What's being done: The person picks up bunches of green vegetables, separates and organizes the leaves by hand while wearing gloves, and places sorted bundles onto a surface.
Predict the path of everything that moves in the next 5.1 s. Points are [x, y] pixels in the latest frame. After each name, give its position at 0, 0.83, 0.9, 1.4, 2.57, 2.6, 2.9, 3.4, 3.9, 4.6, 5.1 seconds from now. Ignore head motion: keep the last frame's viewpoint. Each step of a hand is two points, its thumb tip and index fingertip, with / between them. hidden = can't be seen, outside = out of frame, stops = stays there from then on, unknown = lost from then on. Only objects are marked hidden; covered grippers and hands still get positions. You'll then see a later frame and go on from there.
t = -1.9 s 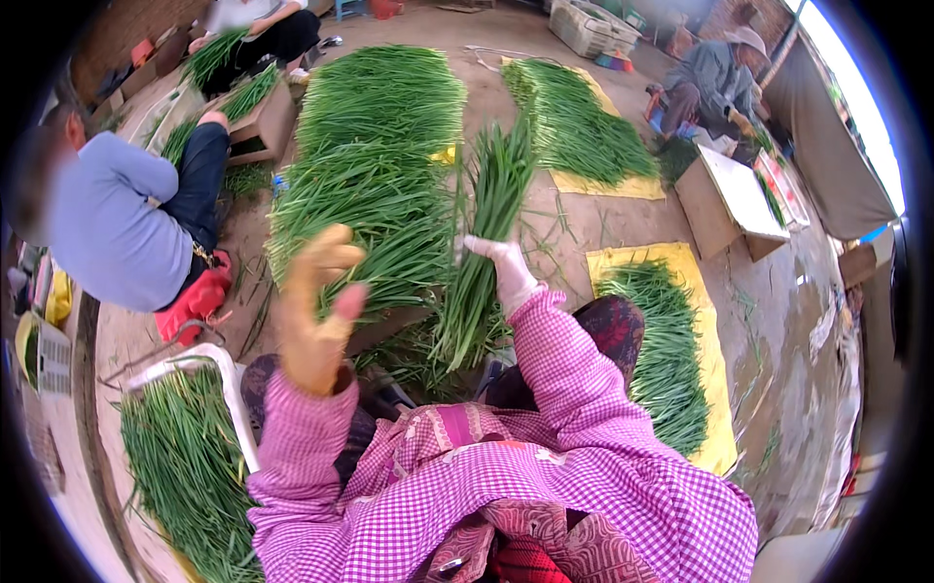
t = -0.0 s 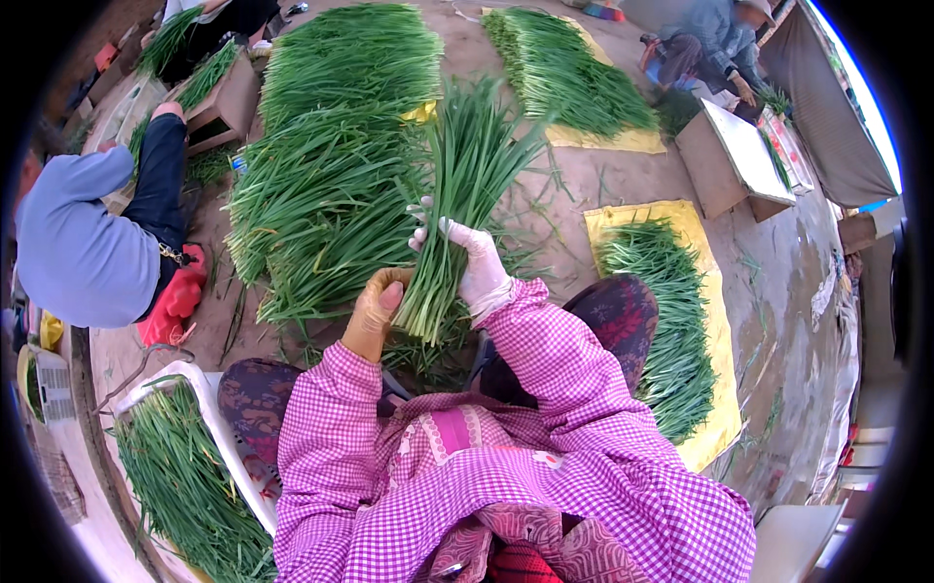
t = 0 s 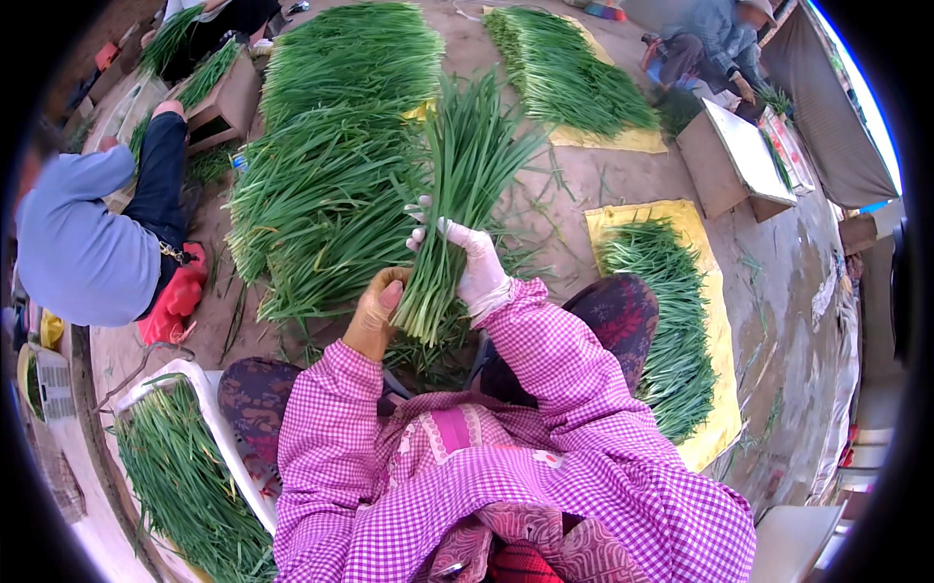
bunch of green garlic chives: [455, 211] [375, 216] [379, 216] [370, 216] [377, 221] [377, 220] [374, 217] [370, 218] [340, 218] [347, 215] [352, 218]
left hand: [402, 288]/[425, 273] [404, 296]/[416, 286] [407, 299]/[419, 290] [398, 302]/[403, 294] [396, 316]/[388, 293] [396, 317]/[390, 294] [389, 313]/[380, 291] [386, 317]/[383, 289] [363, 298]/[373, 285] [358, 290]/[384, 290] [348, 290]/[383, 288]
right hand: [443, 222]/[425, 205] [510, 174]/[502, 165] [496, 185]/[492, 171] [523, 187]/[518, 183] [494, 218]/[489, 183] [488, 221]/[482, 190] [523, 201]/[522, 201] [464, 234]/[456, 206] [481, 248]/[477, 236] [396, 270]/[396, 278] [405, 272]/[413, 280]

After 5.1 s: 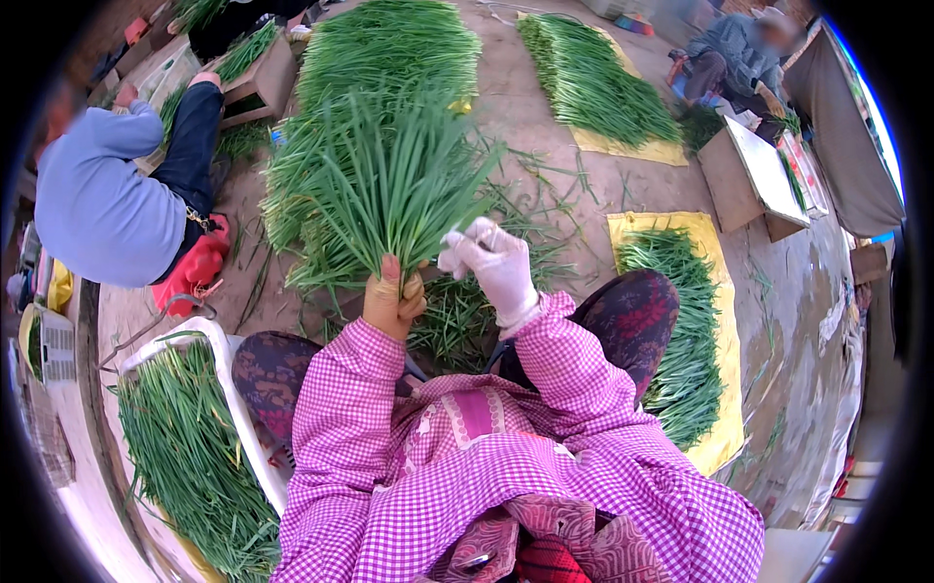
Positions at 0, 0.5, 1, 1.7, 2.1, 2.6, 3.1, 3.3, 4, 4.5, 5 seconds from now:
bunch of green garlic chives: [397, 189] [382, 184] [389, 183] [432, 192] [448, 192] [471, 234] [458, 222] [456, 204] [765, 256] [679, 365] [688, 375]
left hand: [388, 257]/[419, 262] [387, 249]/[408, 253] [409, 258]/[405, 250] [433, 270]/[420, 258] [427, 275]/[404, 252] [390, 279]/[391, 262] [345, 230]/[346, 234] [344, 200]/[347, 199] [601, 253]/[655, 220] [456, 261]/[484, 241] [404, 259]/[418, 242]
right hand: [447, 242]/[454, 251] [431, 355]/[442, 349] [438, 315]/[424, 302] [429, 312]/[423, 307] [446, 380]/[433, 366] [517, 213]/[520, 205] [589, 223]/[582, 211] [482, 340]/[438, 313] [747, 255]/[734, 237] [673, 345]/[660, 342] [679, 358]/[680, 353]

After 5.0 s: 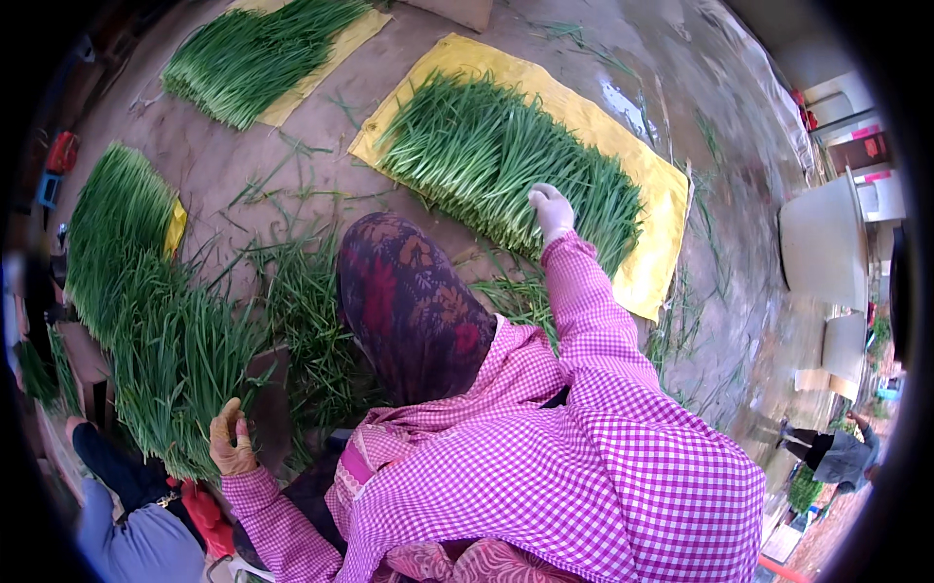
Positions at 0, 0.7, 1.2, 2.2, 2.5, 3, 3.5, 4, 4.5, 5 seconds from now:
bunch of green garlic chives: hidden [230, 397] [230, 397] [239, 380] [238, 358] [167, 320] [203, 398] [212, 358] [171, 475] [202, 466]
left hand: [240, 421]/[231, 404] [237, 441]/[225, 438] [251, 454]/[214, 460] [257, 420]/[241, 430] [286, 396]/[260, 401] [253, 383]/[206, 386] [211, 420]/[191, 394] [174, 429]/[161, 397] [139, 506]/[127, 491] [172, 505]/[167, 496]
right hand: [536, 193]/[534, 185] [356, 138]/[352, 136] [253, 425]/[265, 433] [244, 386]/[254, 398] [250, 381]/[259, 392] [200, 393]/[199, 378] [226, 411]/[206, 384] [238, 390]/[220, 374] [258, 369]/[240, 360] [213, 409]/[207, 395]

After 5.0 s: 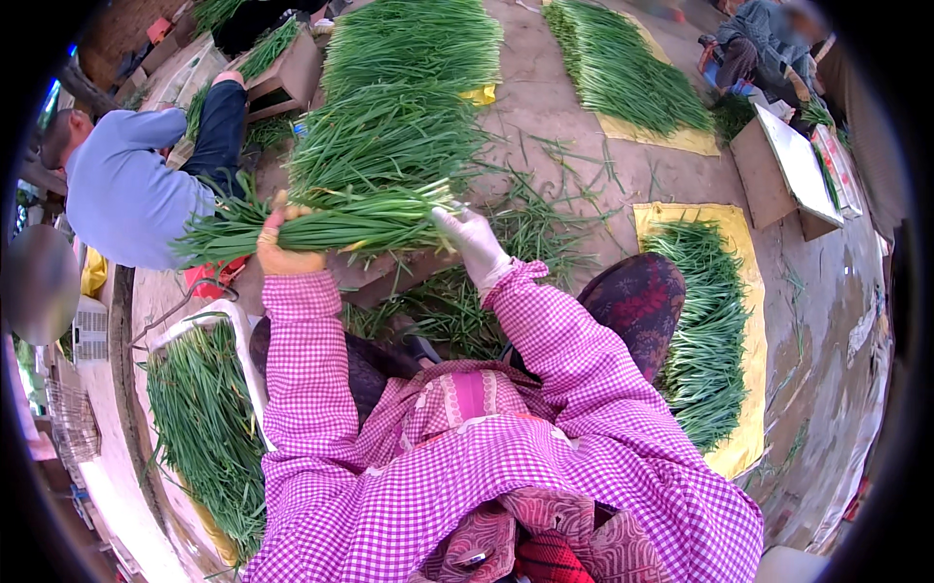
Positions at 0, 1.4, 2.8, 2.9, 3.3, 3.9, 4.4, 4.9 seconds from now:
bunch of green garlic chives: [333, 227] [311, 202] [308, 212] [299, 216] [269, 240] [280, 229] [262, 227] [304, 209]
left hand: [277, 207]/[281, 198] [245, 224]/[254, 213] [246, 230]/[253, 214] [260, 221]/[267, 209] [227, 255]/[236, 243] [237, 239]/[237, 232] [210, 251]/[208, 239] [240, 224]/[238, 207]
right hand: [434, 216]/[428, 204] [506, 209]/[506, 205] [461, 190]/[470, 158] [424, 204]/[425, 189] [362, 261]/[360, 274] [399, 220]/[393, 208] [432, 213]/[432, 210] [398, 226]/[386, 217]

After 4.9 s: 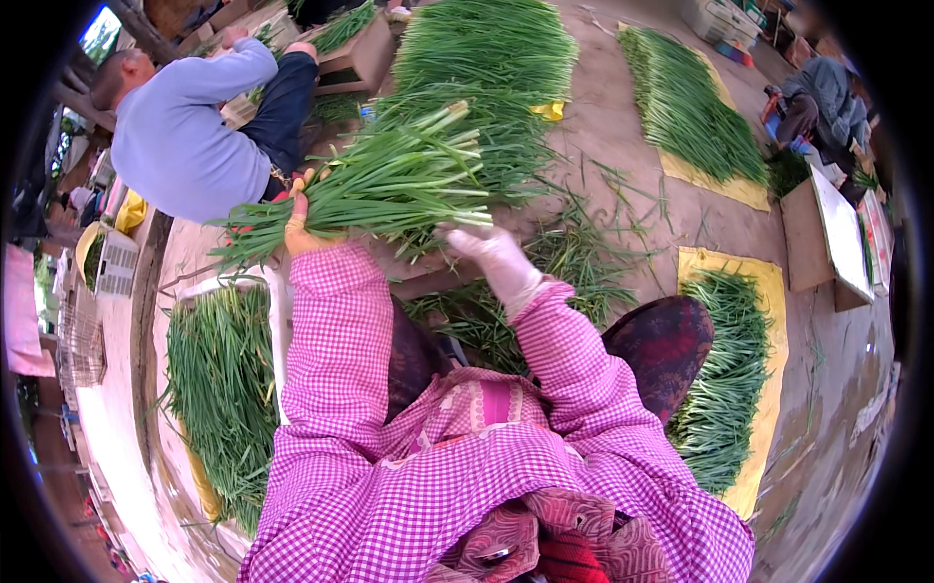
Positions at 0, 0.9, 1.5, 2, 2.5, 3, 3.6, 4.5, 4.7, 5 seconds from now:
bunch of green garlic chives: [365, 192] [364, 187] [355, 199] [350, 199] [347, 197] [348, 200] [352, 199] [349, 211] [356, 216] [355, 217]
left hand: [298, 195]/[299, 177] [291, 199]/[299, 182] [287, 202]/[301, 183] [277, 211]/[288, 190] [270, 213]/[278, 195] [276, 209]/[287, 189] [279, 208]/[290, 186] [278, 212]/[280, 193] [294, 204]/[303, 188] [288, 205]/[298, 191]
right hand: [459, 228]/[447, 216] [458, 229]/[455, 245] [421, 316]/[435, 324] [510, 342]/[512, 308] [444, 270]/[452, 265] [494, 231]/[497, 216] [547, 213]/[554, 212] [543, 212]/[554, 194] [474, 209]/[500, 172] [481, 208]/[490, 185]

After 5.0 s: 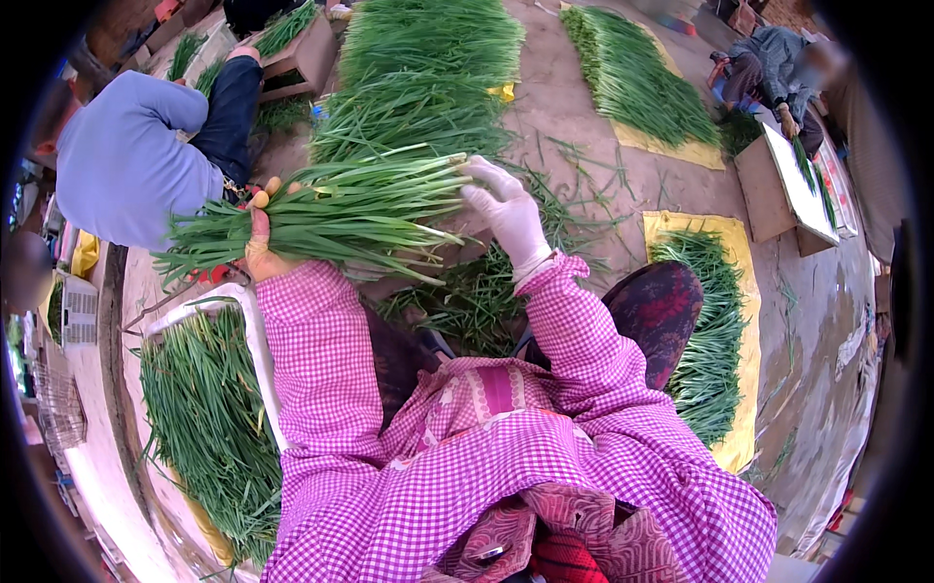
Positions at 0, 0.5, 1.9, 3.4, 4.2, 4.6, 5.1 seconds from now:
left hand: [251, 215]/[260, 198] [270, 212]/[285, 194] [247, 217]/[270, 197] [235, 226]/[258, 229] [225, 239]/[243, 236] [228, 231]/[247, 232] [229, 230]/[248, 232]
right hand: [456, 192]/[461, 169] [432, 211]/[424, 200] [513, 177]/[498, 183] [504, 187]/[491, 190] [496, 208]/[490, 211] [438, 225]/[426, 232] [441, 249]/[434, 243]

